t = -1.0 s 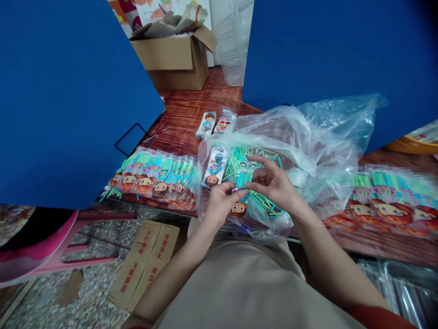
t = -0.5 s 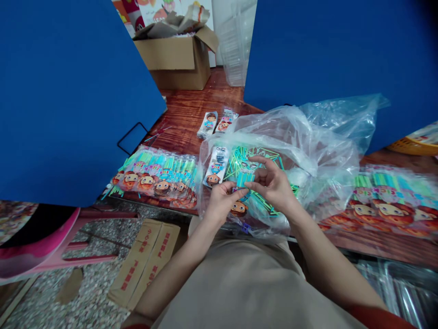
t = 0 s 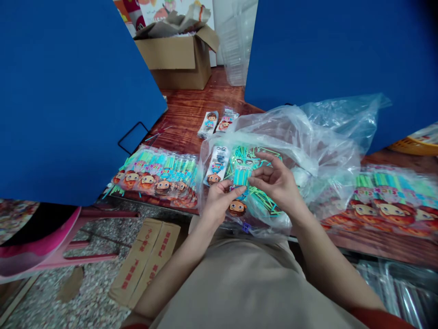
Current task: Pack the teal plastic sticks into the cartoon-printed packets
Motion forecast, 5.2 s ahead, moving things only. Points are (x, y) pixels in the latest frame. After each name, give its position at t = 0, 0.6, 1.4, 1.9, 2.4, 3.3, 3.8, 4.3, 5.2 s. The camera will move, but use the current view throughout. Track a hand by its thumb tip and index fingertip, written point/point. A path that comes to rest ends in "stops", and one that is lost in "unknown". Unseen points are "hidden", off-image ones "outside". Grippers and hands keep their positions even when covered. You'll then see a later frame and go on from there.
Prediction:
cartoon-printed packet: (240, 187) (241, 188) (241, 190) (242, 190) (243, 188) (182, 125) (185, 133) (188, 139) (188, 139)
left hand: (249, 189)/(245, 182) (250, 190)/(246, 183) (251, 191)/(246, 186) (253, 191)/(247, 187) (246, 186)/(241, 191) (189, 123)/(184, 123) unknown
right hand: (248, 180)/(256, 156) (247, 182)/(254, 158) (246, 181)/(252, 159) (243, 180)/(249, 159) (244, 182)/(251, 163) (257, 177)/(257, 170) (257, 178)/(255, 175) (251, 181)/(250, 177) (255, 177)/(259, 165)

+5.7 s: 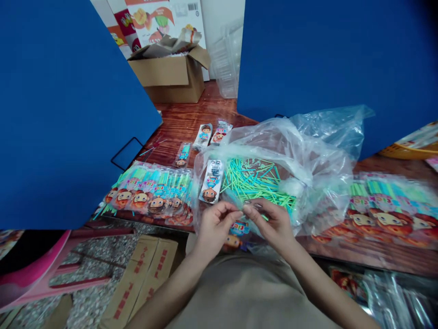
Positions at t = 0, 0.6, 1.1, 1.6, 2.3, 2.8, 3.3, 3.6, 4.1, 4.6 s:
cartoon-printed packet: (237, 228) (231, 230) (228, 219) (229, 220) (228, 222) (227, 221) (230, 223) (231, 223) (235, 222) (236, 222)
left hand: (242, 212)/(239, 216) (231, 209)/(233, 212) (227, 204)/(230, 204) (228, 204)/(228, 203) (228, 204)/(229, 204) (227, 204)/(228, 205) (229, 205)/(231, 206) (231, 205)/(233, 205) (236, 206)/(239, 206) (236, 207)/(240, 208)
right hand: (246, 210)/(244, 212) (270, 182)/(265, 178) (271, 187)/(267, 180) (270, 185)/(268, 182) (259, 181)/(264, 183) (259, 177)/(263, 178) (255, 176)/(262, 178) (256, 170)/(266, 178) (257, 178)/(265, 181) (253, 179)/(264, 186)

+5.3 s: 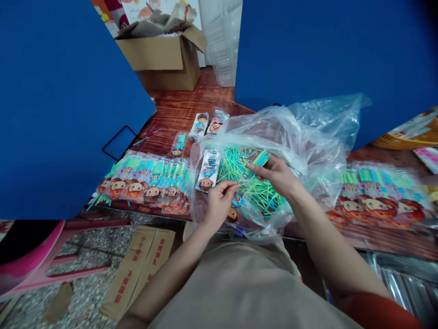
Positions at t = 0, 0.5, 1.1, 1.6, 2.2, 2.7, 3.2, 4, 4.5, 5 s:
cartoon-printed packet: (236, 201) (244, 183) (245, 170) (245, 166) (253, 166) (250, 182) (247, 185) (245, 188) (246, 192) (244, 197)
bunch of teal plastic sticks: (257, 164) (262, 155) (253, 157) (250, 159) (258, 158) (253, 173) (249, 173) (249, 180) (250, 183) (248, 188)
left hand: (238, 185)/(240, 187) (249, 168)/(248, 169) (250, 158)/(248, 158) (252, 152)/(249, 154) (257, 172)/(250, 158) (257, 180)/(246, 185) (253, 186)/(240, 189) (251, 192)/(241, 196) stops
right hand: (247, 168)/(253, 170) (265, 144)/(259, 146) (264, 147)/(257, 137) (257, 151)/(257, 149) (270, 144)/(271, 148) (256, 166)/(258, 159) (245, 175)/(251, 149) (252, 162)/(252, 164) (254, 168)/(256, 169) (250, 175)/(254, 176)

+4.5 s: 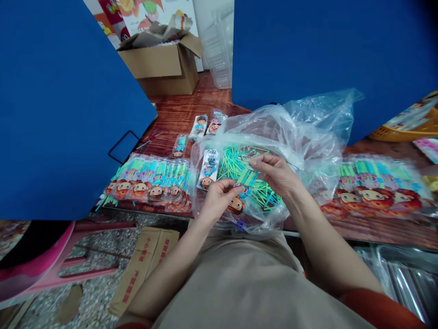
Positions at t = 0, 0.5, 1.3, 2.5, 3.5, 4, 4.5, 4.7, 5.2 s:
bunch of teal plastic sticks: (247, 178) (244, 183) (246, 185) (239, 178) (239, 179) (239, 179) (239, 182) (240, 183) (243, 184)
right hand: (250, 163)/(252, 164) (245, 170)/(250, 171) (248, 172)/(252, 173) (245, 179)/(248, 161) (243, 179)/(248, 160) (241, 178)/(246, 159) (240, 178)/(244, 159) (240, 178)/(245, 159) (245, 170)/(250, 158)

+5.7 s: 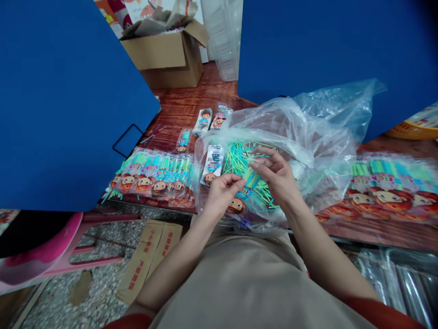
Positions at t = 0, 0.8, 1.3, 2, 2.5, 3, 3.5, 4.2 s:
cartoon-printed packet: (244, 188) (200, 130) (177, 143) stops
cartoon-printed packet: (213, 164) (213, 164) (213, 164) (212, 166) (212, 165) (220, 163) (237, 204) (223, 209)
bunch of teal plastic sticks: (250, 180) (205, 127) hidden hidden hidden hidden hidden hidden
left hand: (250, 181)/(244, 183) (204, 127)/(200, 131) (183, 128)/(178, 128) (218, 159)/(205, 158) (211, 154)/(206, 154) (220, 154)/(220, 159) (238, 190)/(239, 195) (224, 187)/(224, 195)
right hand: (252, 166)/(257, 153) (265, 159)/(265, 156) (256, 169)/(256, 168) (247, 178)/(245, 177) (248, 179)/(246, 178) (250, 177)/(253, 165) (245, 192)/(245, 194) (269, 173)/(262, 170)

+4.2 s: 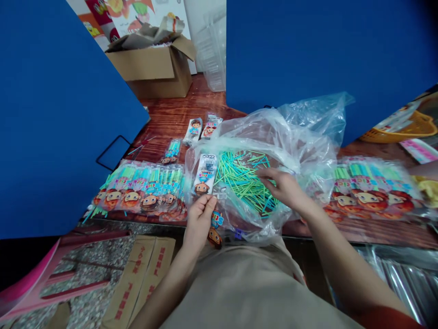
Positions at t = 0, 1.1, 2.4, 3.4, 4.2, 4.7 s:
cartoon-printed packet: (216, 222) (210, 220) hidden (236, 215) (237, 213) (238, 204)
bunch of teal plastic sticks: hidden hidden (250, 169) (254, 163) (250, 168) (245, 180)
right hand: (260, 181)/(253, 178) (247, 180)/(244, 178) (246, 170)/(247, 177) (251, 159)/(249, 165) (248, 166)/(243, 172) (244, 169)/(242, 170)

